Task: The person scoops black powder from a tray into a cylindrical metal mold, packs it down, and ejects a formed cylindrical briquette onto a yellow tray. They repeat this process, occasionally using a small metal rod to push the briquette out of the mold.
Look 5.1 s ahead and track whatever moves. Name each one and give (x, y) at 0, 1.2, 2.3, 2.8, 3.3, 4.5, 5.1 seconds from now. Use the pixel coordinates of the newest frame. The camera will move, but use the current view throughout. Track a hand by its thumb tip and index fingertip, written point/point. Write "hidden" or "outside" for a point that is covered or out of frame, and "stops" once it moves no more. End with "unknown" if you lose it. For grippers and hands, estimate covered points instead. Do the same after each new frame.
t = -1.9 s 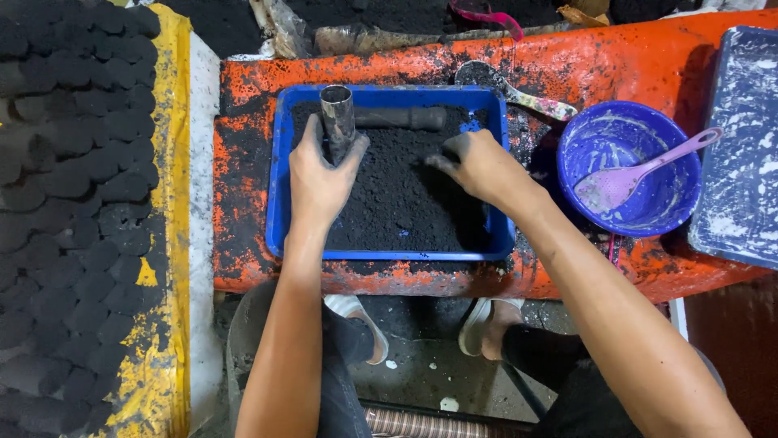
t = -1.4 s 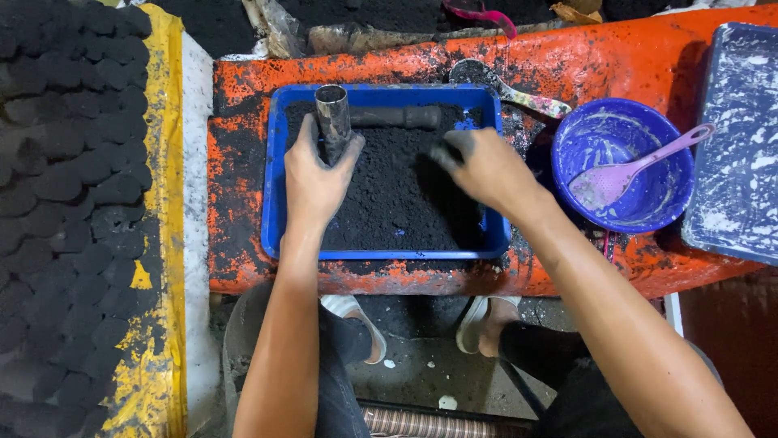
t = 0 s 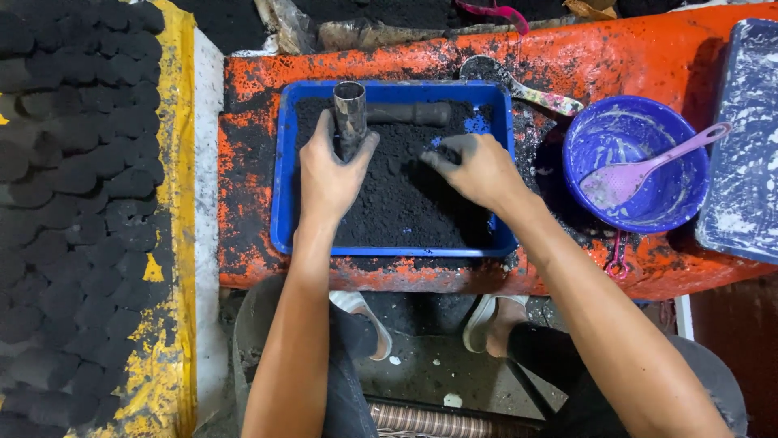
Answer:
right hand: (428, 166)/(435, 157) (412, 207)/(407, 182) (434, 169)/(439, 160) (435, 158)/(437, 160) (436, 157)/(437, 158) (440, 177)/(445, 159) (418, 199)/(411, 174)

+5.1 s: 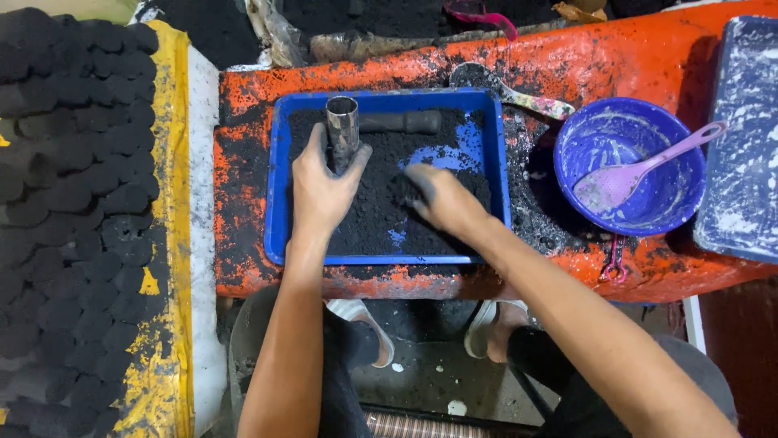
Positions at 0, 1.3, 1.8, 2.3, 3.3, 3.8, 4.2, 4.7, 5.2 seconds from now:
cylindrical metal mold tube: (343, 129) (391, 157) (405, 161) stops
left hand: (367, 146)/(335, 129) (412, 175)/(389, 153) (422, 177)/(408, 162) (425, 180)/(411, 160) (419, 189)/(406, 163) (421, 188)/(409, 165) (420, 191)/(411, 163) (423, 186)/(410, 161) (426, 183)/(409, 157)
right hand: (411, 205)/(403, 180) (426, 213)/(419, 180) (443, 119)/(446, 112) (468, 75)/(442, 99) (430, 234)/(450, 172) (464, 205)/(463, 187) (439, 123)/(429, 126) (439, 220)/(446, 183) (463, 238)/(453, 231)

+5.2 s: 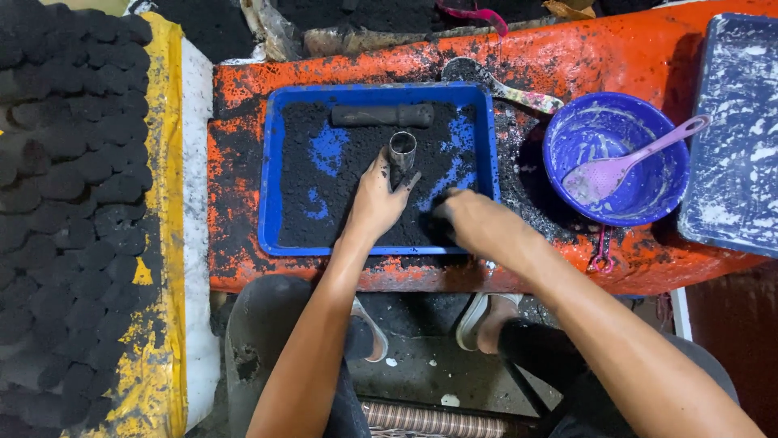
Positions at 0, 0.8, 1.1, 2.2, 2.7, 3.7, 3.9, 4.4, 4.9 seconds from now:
right hand: (453, 230)/(443, 224) (431, 131)/(425, 112) (442, 219)/(443, 184) (444, 109)/(444, 115) (409, 132)/(410, 110) (438, 186)/(439, 182) (454, 116)/(453, 114) (444, 161)/(452, 143) (395, 244)/(398, 224)

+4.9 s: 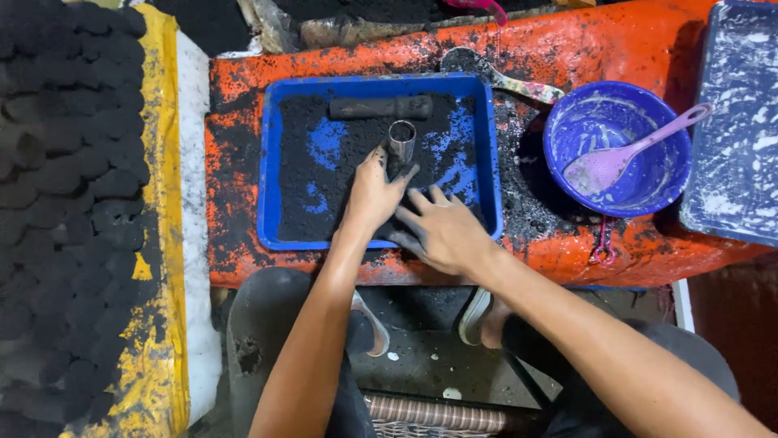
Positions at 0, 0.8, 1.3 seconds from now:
right hand: (396, 235)/(398, 216) (449, 69)/(420, 90) (408, 131)/(416, 120)

